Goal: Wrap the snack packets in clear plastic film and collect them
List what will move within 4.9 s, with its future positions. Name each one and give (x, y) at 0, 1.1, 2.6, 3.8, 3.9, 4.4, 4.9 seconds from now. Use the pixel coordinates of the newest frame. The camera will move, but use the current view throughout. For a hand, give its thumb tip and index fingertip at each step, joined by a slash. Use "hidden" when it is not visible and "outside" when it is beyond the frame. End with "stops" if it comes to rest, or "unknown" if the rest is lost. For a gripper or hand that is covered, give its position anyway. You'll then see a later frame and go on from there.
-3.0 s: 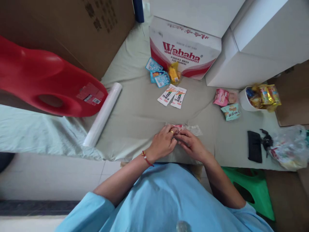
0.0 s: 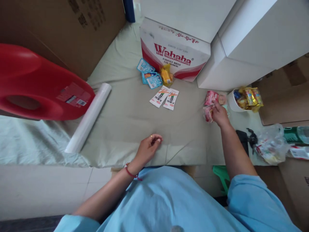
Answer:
roll of plastic film: (88, 118) (88, 118) (150, 121) (164, 133) (166, 130) (168, 133) (172, 136)
yellow snack packet: (167, 75) (164, 72) (181, 91) stops
left hand: (161, 139)/(162, 140) (128, 150)/(135, 151) (149, 153)/(145, 148) (159, 148)/(158, 155) (161, 150)/(158, 154) (160, 154)/(156, 159) (161, 156)/(157, 159)
right hand: (210, 106)/(208, 104) (162, 79)/(166, 76) (165, 127)/(160, 120) (167, 128)/(162, 124) (170, 122)/(169, 119) (174, 127)/(170, 122) (180, 120)/(175, 120)

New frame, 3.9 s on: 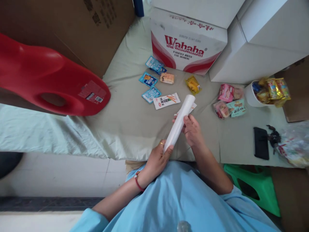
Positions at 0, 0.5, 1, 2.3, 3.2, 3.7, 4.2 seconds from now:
roll of plastic film: (178, 126) (180, 129) (184, 132) (178, 135) (169, 143) (171, 142) (166, 142)
left hand: (173, 145)/(170, 149) (172, 149)/(168, 154) (173, 152)/(169, 155) (165, 155)/(162, 160) (160, 151)/(160, 164) (161, 148)/(163, 163) (157, 147)/(164, 163)
right hand: (182, 117)/(180, 115) (187, 122)/(182, 118) (194, 115)/(187, 116) (200, 115)/(190, 112) (187, 118)/(183, 113) (185, 116)/(179, 114) (184, 122)/(176, 117)

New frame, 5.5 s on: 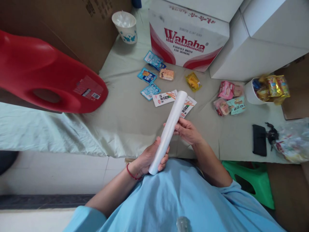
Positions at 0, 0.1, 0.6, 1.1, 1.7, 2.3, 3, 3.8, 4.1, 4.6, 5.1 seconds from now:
roll of plastic film: (168, 132) (168, 131) (169, 129) (172, 127) (170, 129) (176, 123) (175, 126) (176, 126) (179, 123) stops
left hand: (159, 136)/(168, 152) (158, 136)/(168, 152) (160, 134)/(168, 149) (167, 137)/(168, 146) (161, 131)/(169, 145) (176, 146)/(174, 149) (172, 141)/(171, 145) (164, 138)/(167, 150) (164, 137)/(166, 149) (165, 138)/(167, 151) (163, 140)/(164, 151)
right hand: (175, 126)/(170, 122) (176, 128)/(169, 121) (170, 128)/(167, 124) (169, 121)/(171, 120) (172, 134)/(169, 126) (173, 133)/(169, 124) (173, 138)/(171, 130) (172, 139)/(169, 133) (171, 139)/(167, 133) (173, 134)/(169, 133) (174, 134)/(175, 130)

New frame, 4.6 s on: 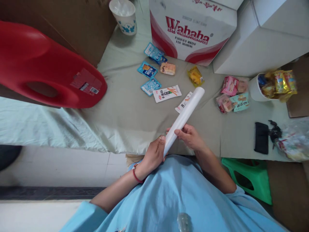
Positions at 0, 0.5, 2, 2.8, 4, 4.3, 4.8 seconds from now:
roll of plastic film: (182, 120) (181, 121) (102, 107) stops
white paper bowl with teal pattern: (124, 16) (124, 16) (124, 16) hidden (176, 118) (158, 120) (170, 125)
left hand: (166, 135)/(167, 148) (164, 136)/(164, 148) (127, 132)/(132, 125) (131, 122)/(131, 118) (171, 117)/(169, 111) (159, 118)/(155, 114) (168, 114)/(170, 119)
right hand: (174, 130)/(170, 130) (175, 131)/(176, 126) (148, 46)/(144, 41) unknown

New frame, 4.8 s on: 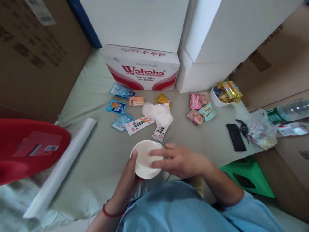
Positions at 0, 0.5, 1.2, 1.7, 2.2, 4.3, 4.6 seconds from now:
white paper bowl with teal pattern: (147, 159) (175, 154) (169, 158) (170, 155) (171, 151) hidden hidden
white bowl of gold-wrapped snacks: (225, 94) (223, 95) (231, 91) (231, 83) (231, 80) (229, 85) (228, 92)
left hand: (140, 150)/(148, 149) (171, 151)/(170, 146) (164, 155)/(160, 151) unknown
right hand: (163, 162)/(151, 162) (221, 103)/(220, 103) (233, 100)/(233, 100) (234, 92)/(234, 91) (227, 93)/(223, 91) (224, 91)/(224, 92) (225, 102)/(225, 103)

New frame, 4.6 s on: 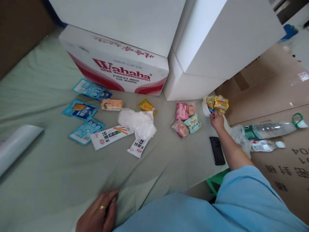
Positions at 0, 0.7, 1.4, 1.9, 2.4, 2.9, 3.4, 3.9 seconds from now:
white bowl of gold-wrapped snacks: (214, 106) (209, 109) stops
clear plastic film cover: hidden hidden (151, 163) (140, 177) (141, 180) (142, 181) (139, 184) (154, 178)
left hand: (114, 201)/(118, 194) (112, 200)/(118, 192) (128, 192)/(132, 185) (125, 186)/(128, 185) (132, 189)/(135, 189) (123, 185)/(124, 186) (121, 185)/(121, 184) (142, 182)/(145, 174)
right hand: (211, 115)/(211, 116) (169, 125)/(166, 122) (153, 161)/(156, 158) (154, 173)/(155, 167) (145, 188)/(147, 178) (162, 173)/(165, 162) (152, 168)/(154, 168) (164, 171)/(165, 170)

